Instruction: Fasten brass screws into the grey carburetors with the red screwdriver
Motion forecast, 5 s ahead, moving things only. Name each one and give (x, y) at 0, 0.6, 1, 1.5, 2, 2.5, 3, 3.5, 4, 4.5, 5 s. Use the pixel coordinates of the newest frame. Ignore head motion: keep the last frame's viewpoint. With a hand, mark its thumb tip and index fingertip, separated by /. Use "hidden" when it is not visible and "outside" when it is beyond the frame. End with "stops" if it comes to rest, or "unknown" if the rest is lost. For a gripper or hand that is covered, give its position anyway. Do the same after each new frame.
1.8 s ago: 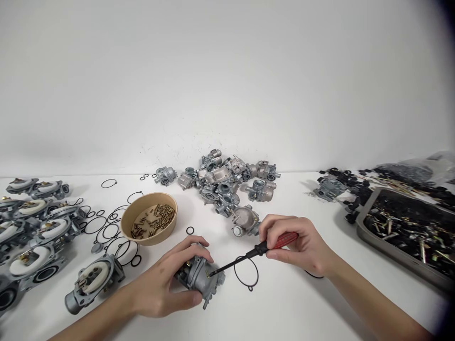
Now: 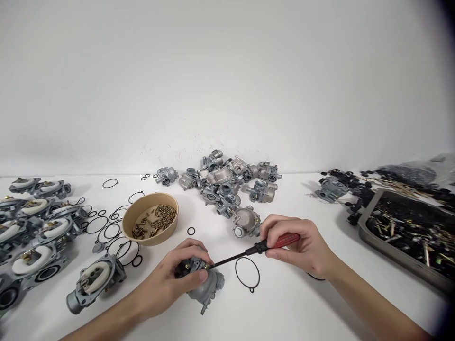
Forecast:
red-handled screwdriver: (259, 248) (259, 247) (259, 247) (258, 247) (258, 247) (258, 249) (255, 247) (256, 240) (258, 241) (271, 228) (271, 247)
small brass screw: (208, 267) (208, 268) (208, 268) (208, 267) (208, 267) (207, 266) (207, 266) (208, 258) (212, 259) (234, 259) (234, 260)
left hand: (209, 270)/(212, 269) (209, 271)/(208, 271) (209, 269)/(207, 273) (209, 269)/(205, 275) (210, 269)/(206, 274) (209, 265)/(205, 273) (208, 263)/(205, 272) (211, 299)/(206, 271) (206, 329)/(212, 271) (203, 322)/(211, 270) (205, 321)/(211, 270)
right hand: (265, 250)/(271, 252) (265, 249)/(269, 249) (266, 249)/(270, 250) (266, 248)/(270, 250) (265, 248)/(271, 251) (265, 250)/(270, 255) (259, 246)/(260, 244) (261, 241)/(263, 237) (264, 239)/(266, 237) (282, 218)/(286, 213) (277, 241)/(281, 243)

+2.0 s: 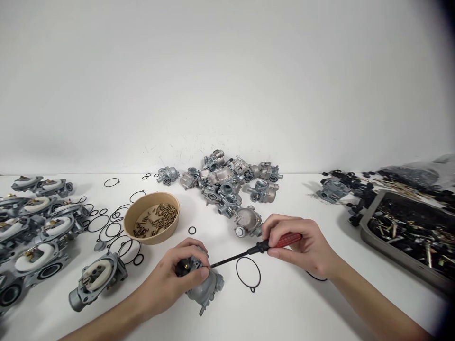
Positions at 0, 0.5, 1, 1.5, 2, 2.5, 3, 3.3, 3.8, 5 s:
red-handled screwdriver: (260, 247) (260, 248) (256, 247) (257, 240) (259, 241) (273, 228) (273, 247) (275, 244) (275, 240) (260, 237)
small brass screw: (210, 266) (208, 266) (209, 265) (210, 257) (213, 258) (235, 258) (236, 260) (235, 256) (230, 254) (209, 260)
left hand: (211, 268)/(207, 274) (210, 265)/(207, 272) (210, 262)/(206, 272) (213, 299)/(207, 270) (207, 328)/(213, 271) (205, 321)/(212, 270) (207, 320)/(213, 270) (207, 320)/(212, 270) (206, 320)/(212, 270) (211, 283)/(210, 260)
right hand: (267, 248)/(273, 251) (266, 250)/(272, 255) (261, 246)/(261, 244) (263, 240)/(265, 237) (266, 239)/(268, 237) (284, 218)/(288, 213) (279, 241)/(283, 243) (281, 238)/(286, 239) (284, 229)/(291, 232) (277, 229)/(281, 226)

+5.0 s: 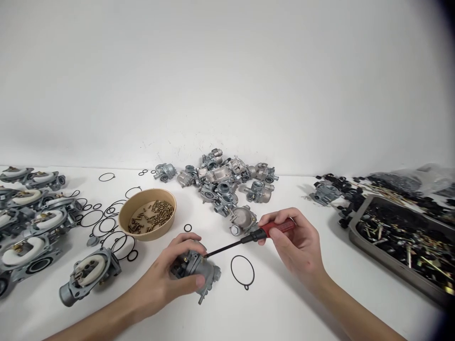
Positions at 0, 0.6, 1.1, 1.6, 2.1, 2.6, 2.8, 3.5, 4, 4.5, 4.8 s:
left hand: (206, 279)/(205, 257) (204, 261)/(199, 267) (204, 264)/(198, 268) (204, 264)/(198, 269) (204, 264)/(199, 270) (204, 260)/(199, 268) (204, 261)/(199, 269) (203, 260)/(199, 269) (204, 259)/(199, 269) (201, 258)/(198, 268) (192, 253)/(193, 259)
right hand: (272, 228)/(276, 225) (273, 228)/(276, 226) (272, 228)/(275, 226) (272, 228)/(275, 225) (272, 230)/(275, 227) (272, 228)/(274, 226) (270, 231)/(271, 228) (272, 229)/(273, 227) (270, 229)/(270, 225) (265, 239)/(270, 232) (263, 243)/(269, 236)

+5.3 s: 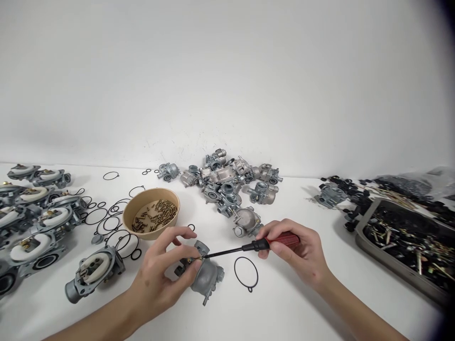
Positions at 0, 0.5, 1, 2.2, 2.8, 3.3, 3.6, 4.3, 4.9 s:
left hand: (192, 256)/(198, 260) (190, 251)/(195, 256) (194, 253)/(198, 257) (206, 290)/(206, 255) (206, 289)/(206, 255) (199, 291)/(208, 256) (200, 288)/(208, 252) (202, 288)/(208, 252) (200, 283)/(206, 251)
right hand: (271, 242)/(270, 241) (257, 248)/(254, 241) (254, 255)/(245, 246) (260, 251)/(252, 251) (258, 254)/(250, 253) (262, 252)/(251, 246) (263, 249)/(260, 247) (262, 253)/(258, 250) (263, 245)/(259, 241)

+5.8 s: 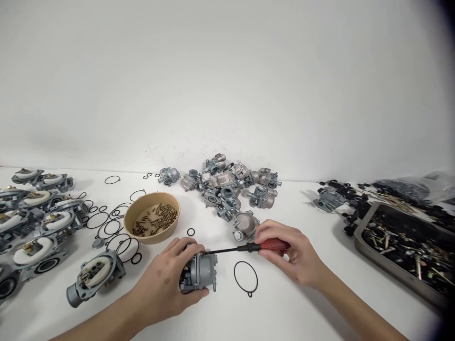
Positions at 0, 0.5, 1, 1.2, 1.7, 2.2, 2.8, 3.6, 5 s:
right hand: (260, 246)/(255, 245) (258, 242)/(255, 247) (249, 257)/(246, 250) (249, 256)/(247, 249) (251, 255)/(249, 248) (251, 255)/(248, 249) (252, 254)/(249, 247) (251, 255)/(248, 249) (257, 248)/(249, 245)

